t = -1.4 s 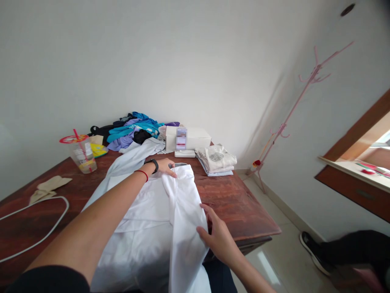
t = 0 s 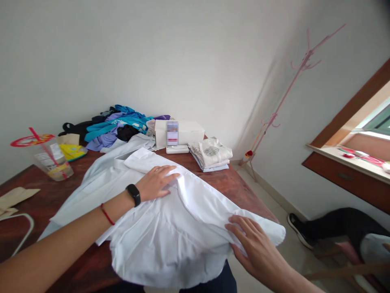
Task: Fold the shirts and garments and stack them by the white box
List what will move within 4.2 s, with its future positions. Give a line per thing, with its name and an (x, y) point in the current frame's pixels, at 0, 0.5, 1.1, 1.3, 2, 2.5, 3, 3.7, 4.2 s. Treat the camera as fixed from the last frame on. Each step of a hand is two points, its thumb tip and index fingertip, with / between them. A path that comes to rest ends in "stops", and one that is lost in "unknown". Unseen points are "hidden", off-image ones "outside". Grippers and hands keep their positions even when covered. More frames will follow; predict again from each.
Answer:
white shirt: (180, 220) (186, 219) (183, 220) (180, 220) (185, 219) (183, 218) (188, 216) (186, 216) (182, 217)
left hand: (169, 189)/(178, 176) (177, 181)/(180, 171) (144, 176)/(162, 168) (149, 174)/(162, 163) (174, 177)/(174, 164) (161, 166)/(160, 157) (156, 163)/(155, 156) (154, 167)/(153, 159) (101, 262)/(132, 231)
right hand: (236, 243)/(225, 229) (279, 205)/(271, 202) (274, 264)/(271, 268) (259, 241)/(257, 242) (199, 207)/(200, 190) (235, 223)/(235, 204) (235, 210)/(233, 194) (235, 205)/(231, 190) (213, 245)/(204, 226)

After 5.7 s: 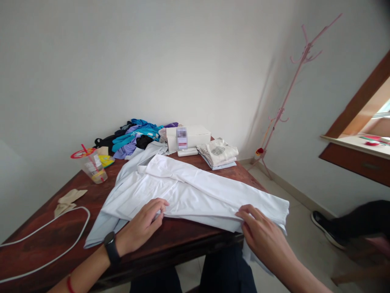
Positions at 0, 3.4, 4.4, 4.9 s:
white shirt: (195, 197) (218, 198) (229, 199) (220, 197)
left hand: (163, 213)/(163, 218) (197, 187)/(198, 174) (259, 252)/(248, 200) (268, 221)/(261, 192)
right hand: (245, 223)/(235, 219) (285, 206)/(289, 213) (280, 190)/(275, 188) (266, 174)/(264, 178)

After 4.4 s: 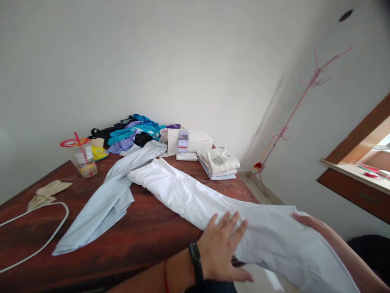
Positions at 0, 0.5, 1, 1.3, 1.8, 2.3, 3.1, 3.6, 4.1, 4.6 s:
white shirt: (227, 216) (219, 214) (211, 214) (198, 220) (184, 212) (187, 215) (185, 217) (185, 217) (185, 219) (188, 228)
left hand: (258, 288)/(249, 222) (271, 252)/(265, 215) (231, 212)/(240, 206) (212, 236)/(207, 206) (168, 186)/(165, 188) (173, 197)/(179, 189) (194, 232)/(198, 211) (195, 232)/(198, 212) (195, 232)/(198, 213) (165, 271)/(184, 230)
right hand: (285, 216)/(278, 211) (274, 197)/(270, 200) (252, 212)/(239, 203) (225, 208)/(220, 209) (192, 190)/(190, 193) (201, 196)/(204, 201) (189, 208)/(184, 193) (189, 208)/(185, 192) (189, 209)/(186, 193) (193, 227)/(189, 204)

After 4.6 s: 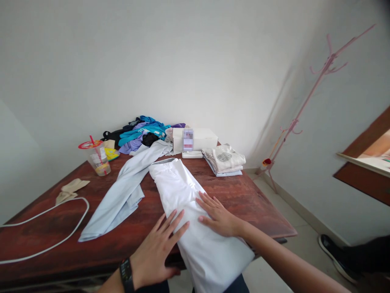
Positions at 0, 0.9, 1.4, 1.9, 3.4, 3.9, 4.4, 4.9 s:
white shirt: (195, 221) (189, 219) (186, 217) (187, 227) (181, 229) (180, 217) (181, 203) (182, 208)
left hand: (175, 259)/(191, 222) (180, 237)/(187, 218) unknown
right hand: (199, 221)/(195, 199) (214, 243)/(202, 199) (202, 236)/(199, 199) (211, 264)/(196, 226) unknown

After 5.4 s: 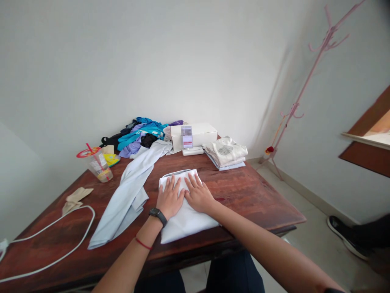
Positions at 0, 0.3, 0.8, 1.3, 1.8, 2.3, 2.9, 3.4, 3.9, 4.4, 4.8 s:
white shirt: (186, 207) (186, 207) (186, 207) (185, 207) (185, 209) (184, 209) (185, 210) (183, 214) (182, 216) (185, 225) (187, 220)
left hand: (182, 190)/(180, 179) (182, 188)/(178, 177) (182, 189)/(178, 178) (182, 190)/(179, 179) (183, 201)/(185, 187) (180, 199)/(176, 186) (181, 188)/(182, 179) (181, 251)/(179, 197) (180, 218)/(171, 191) (170, 192)/(173, 196) (171, 185)/(173, 179)
right hand: (185, 191)/(185, 178) (184, 189)/(183, 177) (185, 185)/(184, 175) (188, 203)/(189, 186) (188, 196)/(184, 184) (186, 197)/(187, 182) (184, 187)/(182, 178) (196, 247)/(183, 198) (191, 202)/(191, 189) (196, 185)/(196, 188) (203, 182)/(201, 174)

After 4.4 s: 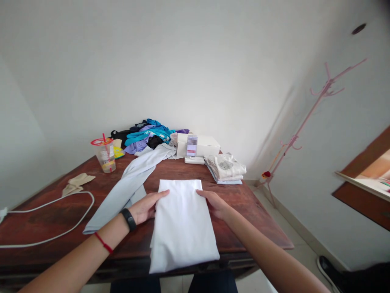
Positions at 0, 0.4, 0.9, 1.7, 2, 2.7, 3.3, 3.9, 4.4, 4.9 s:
white shirt: (183, 225) (187, 219) (196, 219) (241, 176) (237, 171) (232, 163) (229, 163) (231, 160) stops
left hand: (172, 192)/(172, 197) (175, 186)/(176, 181) (182, 183)/(185, 181) (180, 178)/(183, 180) (179, 178)/(183, 180) (180, 178)/(184, 180) (181, 180)/(184, 181) stops
right hand: (196, 192)/(194, 195) (204, 189)/(202, 181) (211, 191)/(206, 189) (242, 150)/(239, 149) unknown

